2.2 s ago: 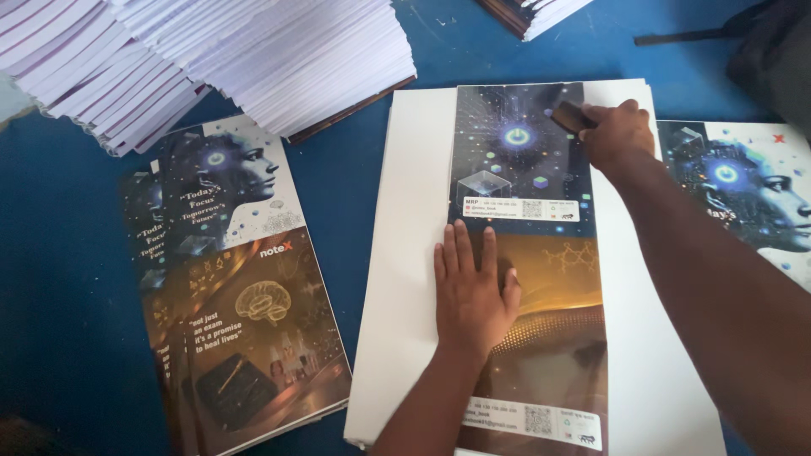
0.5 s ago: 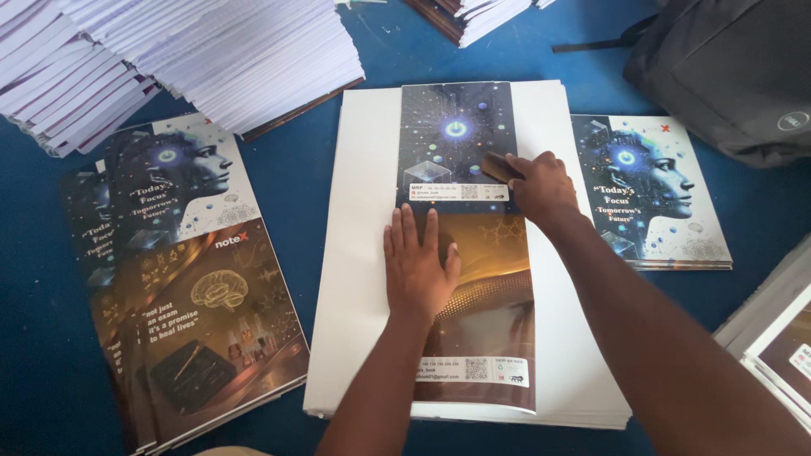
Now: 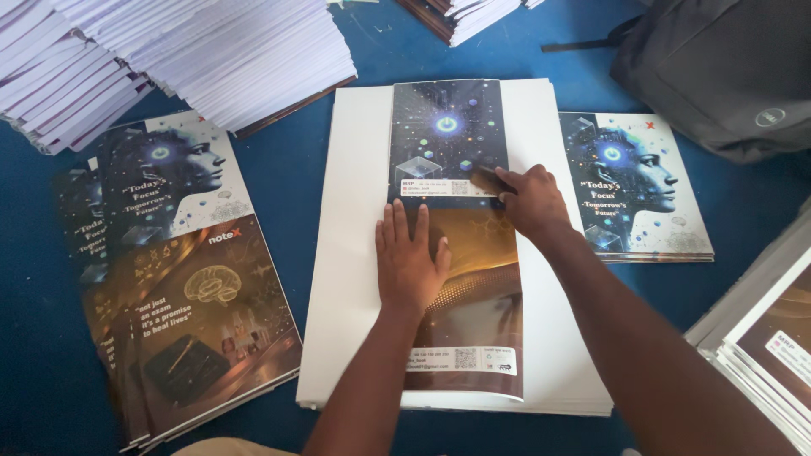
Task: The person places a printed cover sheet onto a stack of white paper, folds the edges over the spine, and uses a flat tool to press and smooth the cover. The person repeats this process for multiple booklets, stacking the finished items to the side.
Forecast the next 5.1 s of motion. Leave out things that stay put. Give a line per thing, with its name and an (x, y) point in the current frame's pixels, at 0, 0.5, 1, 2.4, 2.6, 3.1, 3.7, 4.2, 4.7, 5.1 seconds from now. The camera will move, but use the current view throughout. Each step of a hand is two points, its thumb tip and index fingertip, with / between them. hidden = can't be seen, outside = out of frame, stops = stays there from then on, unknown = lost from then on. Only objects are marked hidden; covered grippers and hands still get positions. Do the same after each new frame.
flat brown wooden creasing tool: (497, 186) (496, 202) (495, 219) (498, 276) (497, 289) (498, 315) (502, 349) (505, 366) (513, 388) (517, 390)
right hand: (503, 197)/(499, 170) (503, 216)/(500, 186) (503, 230)/(499, 201) (512, 287)/(500, 256) (513, 298)/(501, 270) (517, 319)/(497, 297) (518, 342)/(501, 329) (524, 352)/(509, 348) (527, 378)/(515, 370) (544, 395)/(526, 374)

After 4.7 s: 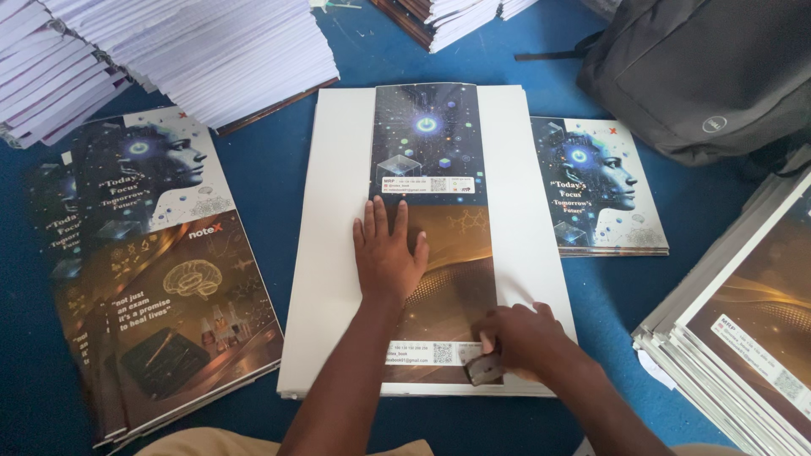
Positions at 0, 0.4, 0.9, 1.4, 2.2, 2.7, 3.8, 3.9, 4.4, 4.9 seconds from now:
flat brown wooden creasing tool: (488, 367) (491, 369) (499, 310) (562, 245) (575, 269) stops
folded blue and brown printed cover sheet: (432, 225) (431, 225) (432, 226) (431, 224) (429, 224) (428, 224) (427, 223) (428, 222) (417, 220) (386, 221)
right hand: (500, 360)/(489, 353) (516, 375)/(499, 356) (508, 323)/(507, 309) (576, 262)/(572, 238) (588, 255)/(599, 232) (479, 260)/(497, 243) (494, 264)/(477, 234) (498, 270)/(473, 233) (482, 260)/(471, 242) (480, 257)/(469, 246)

